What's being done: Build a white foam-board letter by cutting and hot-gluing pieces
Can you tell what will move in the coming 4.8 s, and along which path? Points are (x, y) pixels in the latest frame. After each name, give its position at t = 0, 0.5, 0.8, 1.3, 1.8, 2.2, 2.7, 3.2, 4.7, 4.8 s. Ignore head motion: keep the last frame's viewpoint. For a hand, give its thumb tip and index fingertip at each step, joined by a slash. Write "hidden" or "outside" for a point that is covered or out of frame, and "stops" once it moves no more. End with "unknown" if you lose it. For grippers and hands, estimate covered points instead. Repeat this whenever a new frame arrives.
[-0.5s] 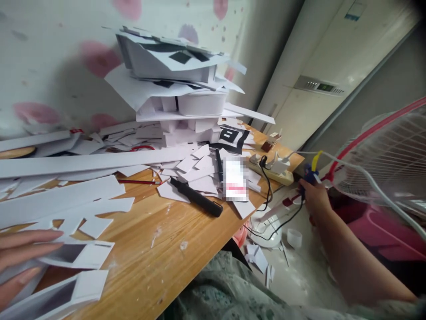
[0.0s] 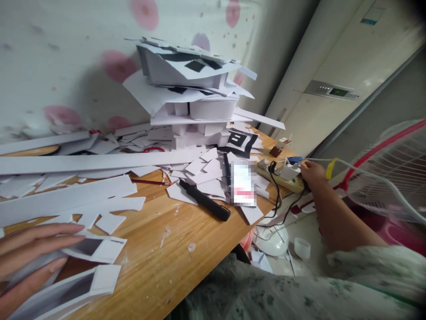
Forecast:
white foam-board letter with raised walls: hidden (54, 295) (55, 293) (67, 289) (68, 288) (69, 287) (70, 287) (68, 287) (50, 297) (50, 297)
right hand: (296, 160)/(294, 159) (225, 234)/(217, 226) (137, 237)/(121, 246) (132, 235)/(114, 249) (132, 236)/(114, 250) (130, 239)/(113, 253) (128, 239)/(112, 251) (125, 241)/(109, 251) (134, 230)/(128, 240) (135, 227)/(130, 236)

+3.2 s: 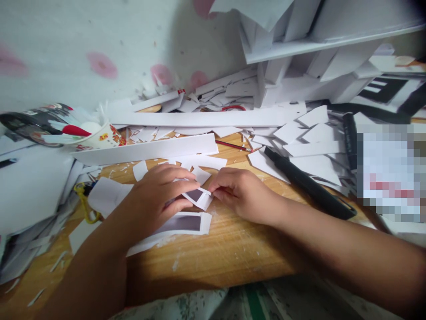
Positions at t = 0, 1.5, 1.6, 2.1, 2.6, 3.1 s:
white foam-board letter with raised walls: (184, 213) (174, 213) (173, 213) (177, 213) (173, 209) (173, 211)
left hand: (191, 199)/(198, 188) (150, 223)/(151, 210) (151, 222)/(152, 208) (153, 221)/(157, 210) (140, 210)/(140, 213) (148, 213)/(145, 218)
right hand: (217, 193)/(205, 197) (224, 186)/(219, 193) (225, 183)/(220, 190) (227, 179)/(223, 186) (230, 179)/(226, 187) (225, 183)/(225, 189)

